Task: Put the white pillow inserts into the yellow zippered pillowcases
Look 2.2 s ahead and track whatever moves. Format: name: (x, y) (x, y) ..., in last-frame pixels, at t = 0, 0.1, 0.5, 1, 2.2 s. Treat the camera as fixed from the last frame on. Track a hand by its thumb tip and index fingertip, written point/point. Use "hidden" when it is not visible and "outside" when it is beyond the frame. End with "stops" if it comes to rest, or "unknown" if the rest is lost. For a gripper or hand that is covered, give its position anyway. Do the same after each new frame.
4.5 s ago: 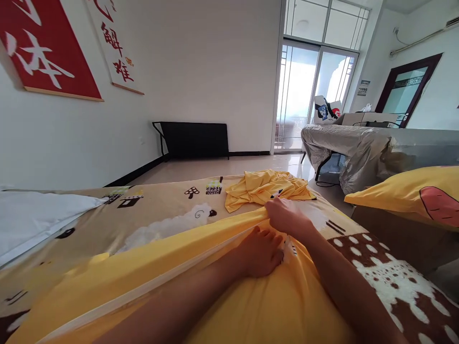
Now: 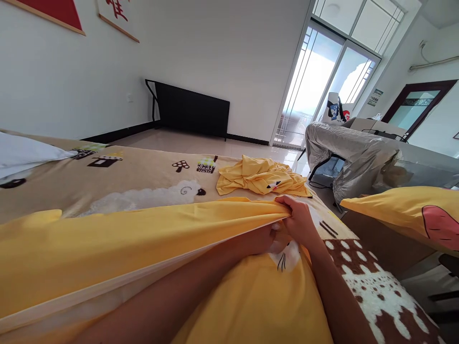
white pillow insert: hidden hidden (84, 314) (87, 314) (100, 309)

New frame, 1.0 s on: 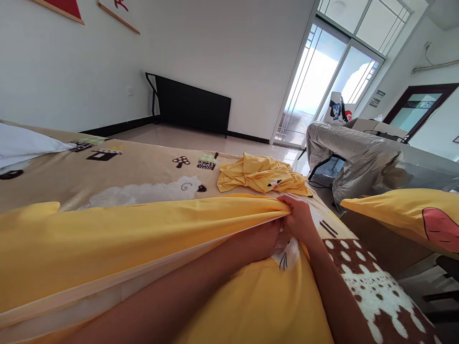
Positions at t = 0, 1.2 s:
white pillow insert: (86, 308) (100, 304)

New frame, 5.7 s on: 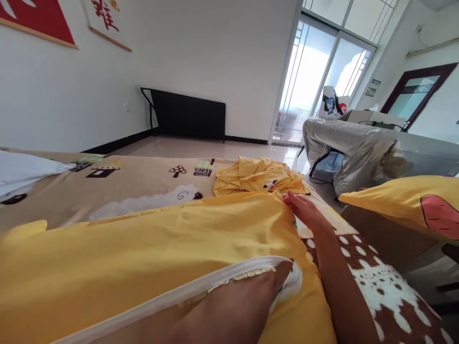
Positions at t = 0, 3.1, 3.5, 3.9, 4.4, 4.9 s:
yellow zippered pillowcase: (172, 260) outside (97, 288) (91, 234) (203, 246) (171, 194)
right hand: (287, 193)/(282, 207) (320, 149)/(306, 153) (300, 179)/(300, 171) (303, 196)/(288, 197) (287, 207)/(281, 216) (283, 215)/(282, 227)

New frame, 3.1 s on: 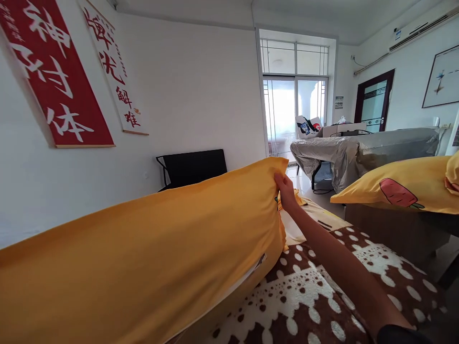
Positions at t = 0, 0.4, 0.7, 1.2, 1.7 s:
yellow zippered pillowcase: (154, 258) (187, 264) (183, 239) (228, 237) (211, 213)
right hand: (275, 175)/(273, 178) (272, 193)/(274, 188) (283, 203)/(276, 207) (279, 214)/(278, 222) (276, 220)/(279, 229)

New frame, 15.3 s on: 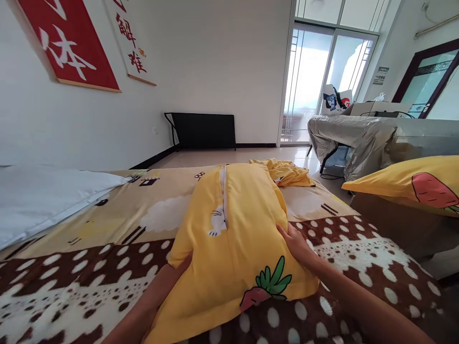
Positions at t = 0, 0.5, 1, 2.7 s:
yellow zippered pillowcase: (237, 239) (234, 212) (229, 172) hidden

